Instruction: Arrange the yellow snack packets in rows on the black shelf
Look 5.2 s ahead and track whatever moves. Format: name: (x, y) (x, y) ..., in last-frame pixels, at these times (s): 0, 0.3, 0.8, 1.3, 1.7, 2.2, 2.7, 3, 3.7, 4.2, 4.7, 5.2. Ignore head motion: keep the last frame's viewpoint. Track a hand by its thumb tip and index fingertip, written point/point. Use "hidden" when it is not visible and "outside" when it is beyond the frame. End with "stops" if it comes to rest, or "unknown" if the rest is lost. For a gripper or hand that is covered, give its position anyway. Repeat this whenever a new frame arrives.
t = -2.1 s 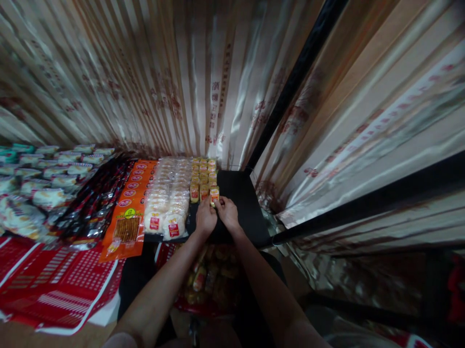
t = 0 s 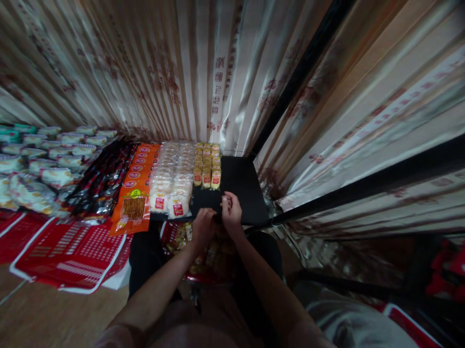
yellow snack packet: hidden hidden hidden hidden hidden (205, 231) (226, 200) (238, 174) (229, 152) (223, 150) stops
left hand: (211, 219)/(218, 215) (200, 252)/(206, 244) unknown
right hand: (225, 199)/(224, 194) (208, 240)/(201, 239) unknown

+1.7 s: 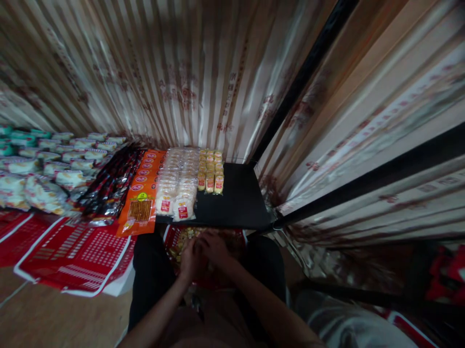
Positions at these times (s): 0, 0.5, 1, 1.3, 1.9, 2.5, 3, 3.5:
yellow snack packet: hidden (208, 234) (228, 204) (239, 180) (231, 159) (225, 157) stops
left hand: (197, 244)/(200, 239) (202, 238)/(203, 234) (223, 201)/(226, 204) (239, 175)/(238, 172) (231, 168)/(232, 163) (229, 174)/(230, 164) (235, 180)/(237, 170) (239, 232)/(243, 214)
right hand: (201, 241)/(197, 240) (209, 242)/(207, 226) (230, 214)/(232, 199) (241, 187)/(243, 180) (232, 164)/(232, 162) (229, 164)/(227, 160) (236, 172)/(231, 167) (241, 213)/(234, 206)

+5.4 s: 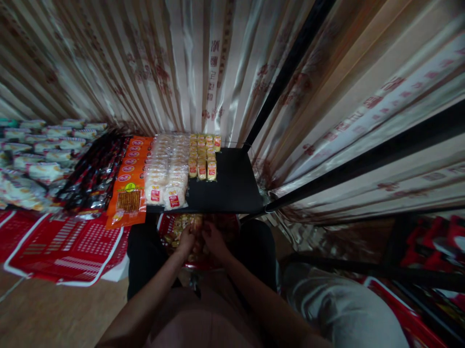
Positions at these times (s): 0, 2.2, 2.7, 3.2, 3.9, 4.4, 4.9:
yellow snack packet: (197, 225) (224, 143) stops
right hand: (204, 233)/(202, 223) (227, 146)/(228, 144) (230, 154)/(231, 150) (230, 180)/(226, 176) (218, 223)/(212, 219) (218, 219)/(215, 219) (213, 232)/(208, 223)

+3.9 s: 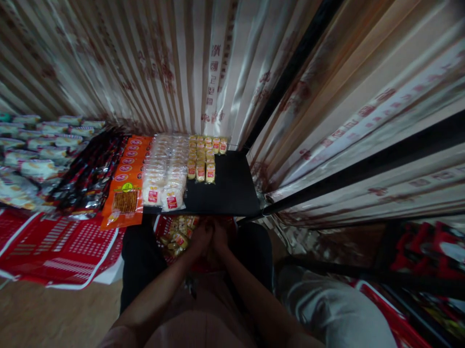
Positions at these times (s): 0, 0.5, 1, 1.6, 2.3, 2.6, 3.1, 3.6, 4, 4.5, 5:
yellow snack packet: hidden hidden hidden (219, 207) (231, 174) (237, 160) (235, 147) (232, 145) stops
right hand: (215, 225)/(209, 221) (215, 222)/(212, 221) (210, 235)/(205, 225) (223, 215)/(220, 207) (234, 183)/(232, 176) (238, 167)/(237, 164) (236, 154)/(236, 150) (234, 151)/(234, 149) (233, 153)/(232, 150) (231, 172)/(229, 167) (221, 212)/(214, 206)

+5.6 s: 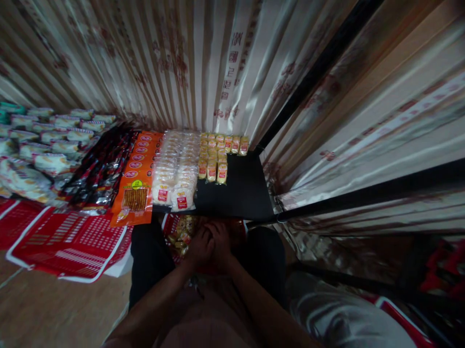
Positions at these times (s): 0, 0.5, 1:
left hand: (211, 238)/(215, 229) (207, 224)/(208, 219) (204, 238)/(201, 229)
right hand: (211, 233)/(204, 224) (210, 220)/(203, 216) (213, 235)/(208, 225)

